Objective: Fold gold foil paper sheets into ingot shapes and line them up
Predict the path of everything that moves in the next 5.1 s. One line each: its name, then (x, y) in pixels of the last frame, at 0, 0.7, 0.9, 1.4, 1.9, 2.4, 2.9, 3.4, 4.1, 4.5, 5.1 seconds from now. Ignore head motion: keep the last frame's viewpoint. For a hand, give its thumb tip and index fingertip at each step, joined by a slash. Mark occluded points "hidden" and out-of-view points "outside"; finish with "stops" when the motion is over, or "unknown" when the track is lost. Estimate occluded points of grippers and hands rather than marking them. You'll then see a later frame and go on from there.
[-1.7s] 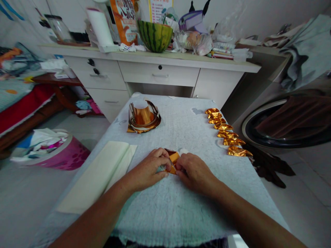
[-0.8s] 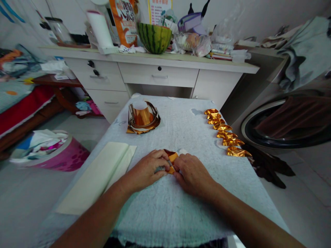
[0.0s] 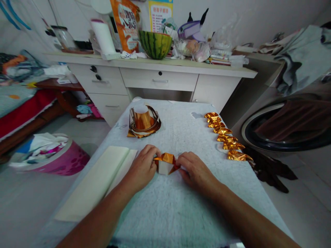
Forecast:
gold foil paper ingot: (167, 163) (169, 164) (169, 165) (167, 166) (169, 163) (169, 163) (169, 163) (170, 163) (170, 163) (172, 163) (174, 163)
left hand: (151, 164)/(160, 159) (160, 168)/(165, 168) (158, 169)/(165, 169) (152, 174)/(164, 166) (156, 172)/(161, 168) (160, 168)/(162, 171) (163, 166)/(164, 168) (163, 163)/(161, 167) (162, 165)/(161, 163) (164, 167)/(163, 167) (167, 165)/(168, 162)
right hand: (183, 171)/(176, 169) (181, 171)/(176, 169) (181, 171)/(177, 171) (178, 171)/(174, 170) (180, 168)/(177, 171) (180, 169)/(175, 170) (178, 167)/(177, 170) (178, 164)/(180, 169) (179, 164)/(179, 165) (179, 165)/(177, 164) (182, 161)/(180, 160)

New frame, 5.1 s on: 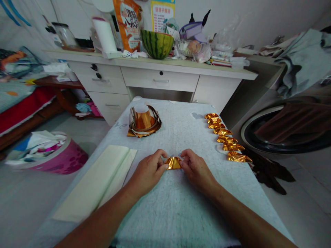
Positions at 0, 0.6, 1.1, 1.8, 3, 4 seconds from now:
left hand: (167, 165)/(168, 162) (164, 166)/(169, 168) (164, 166)/(167, 167) (164, 166)/(168, 167) (162, 172)/(169, 166) (167, 160)/(171, 160)
right hand: (182, 162)/(180, 161) (180, 164)/(175, 167) (173, 166)/(175, 165) (188, 164)/(182, 162) (184, 170)/(176, 167) (182, 165)/(179, 160)

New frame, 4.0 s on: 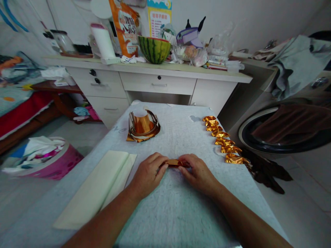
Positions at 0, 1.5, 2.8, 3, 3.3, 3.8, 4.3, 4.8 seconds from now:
gold foil paper ingot: (174, 163) (179, 164) (181, 150) (181, 149) (181, 150) stops
left hand: (166, 165)/(170, 164) (169, 165)/(177, 162) (173, 146)/(174, 147) (173, 146)/(173, 148) (173, 147)/(172, 149) (175, 148)/(172, 151) stops
right hand: (181, 168)/(178, 164) (187, 159)/(186, 159) (191, 149)/(188, 148) (191, 150)/(190, 149) (191, 152)/(187, 151) (191, 152)/(190, 153) stops

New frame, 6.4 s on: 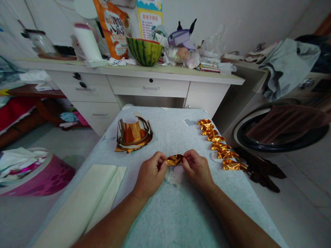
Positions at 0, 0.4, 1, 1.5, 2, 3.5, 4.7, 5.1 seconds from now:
gold foil paper ingot: (175, 160) (174, 160) (172, 162) (172, 162) (173, 163) (178, 161) (208, 112) (204, 115)
left hand: (166, 162)/(167, 162) (166, 160)/(167, 161) (165, 159)/(168, 160) (165, 161)/(169, 160) (166, 161)/(170, 162) (170, 162)/(171, 157) (170, 167)/(173, 159) (170, 167)/(173, 160)
right hand: (184, 159)/(183, 160) (183, 160)/(182, 162) (181, 162)/(178, 161) (181, 162)/(178, 161) (183, 161)/(180, 160) (186, 157)/(183, 157) (215, 115)/(213, 114) (211, 117)/(209, 116)

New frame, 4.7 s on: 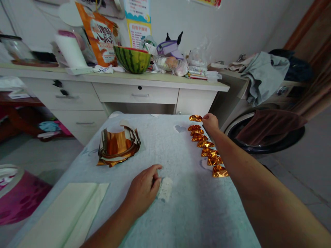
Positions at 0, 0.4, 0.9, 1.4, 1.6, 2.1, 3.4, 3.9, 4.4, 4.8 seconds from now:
gold foil paper sheet: hidden hidden hidden hidden hidden hidden (121, 139) (119, 139) (117, 145) (119, 163)
left hand: (158, 179)/(162, 169) (159, 179)/(162, 171) (158, 180)/(162, 172) (155, 176)/(159, 173) (145, 167)/(149, 166) (144, 165)/(137, 149) (129, 148)/(130, 147) (127, 149)/(127, 149) (130, 155)/(127, 155) (134, 174)/(134, 180)
right hand: (204, 121)/(202, 120) (201, 123)/(199, 122) (204, 122)/(201, 119) (161, 143)/(158, 143) (152, 153)/(147, 153) (154, 157)/(149, 156) (153, 157)/(149, 157) (153, 158)/(149, 158) (153, 157)/(149, 155) (154, 149)/(151, 151)

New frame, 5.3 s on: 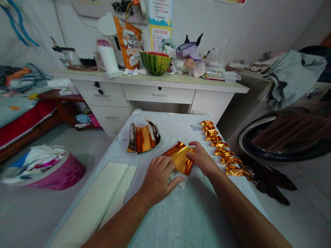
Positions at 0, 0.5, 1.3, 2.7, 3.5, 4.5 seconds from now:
gold foil paper sheet: (179, 158) (182, 157) (179, 157) (180, 152) (170, 153) (172, 153)
left hand: (179, 173)/(175, 168) (157, 154)/(156, 146) (159, 153)/(157, 147) (181, 162)/(167, 141) (161, 154)/(157, 142) (161, 155)/(157, 141)
right hand: (187, 155)/(187, 145) (189, 154)/(193, 145) (187, 158)/(190, 146) (187, 159)/(186, 149) (186, 164)/(185, 163) (185, 164)/(182, 161)

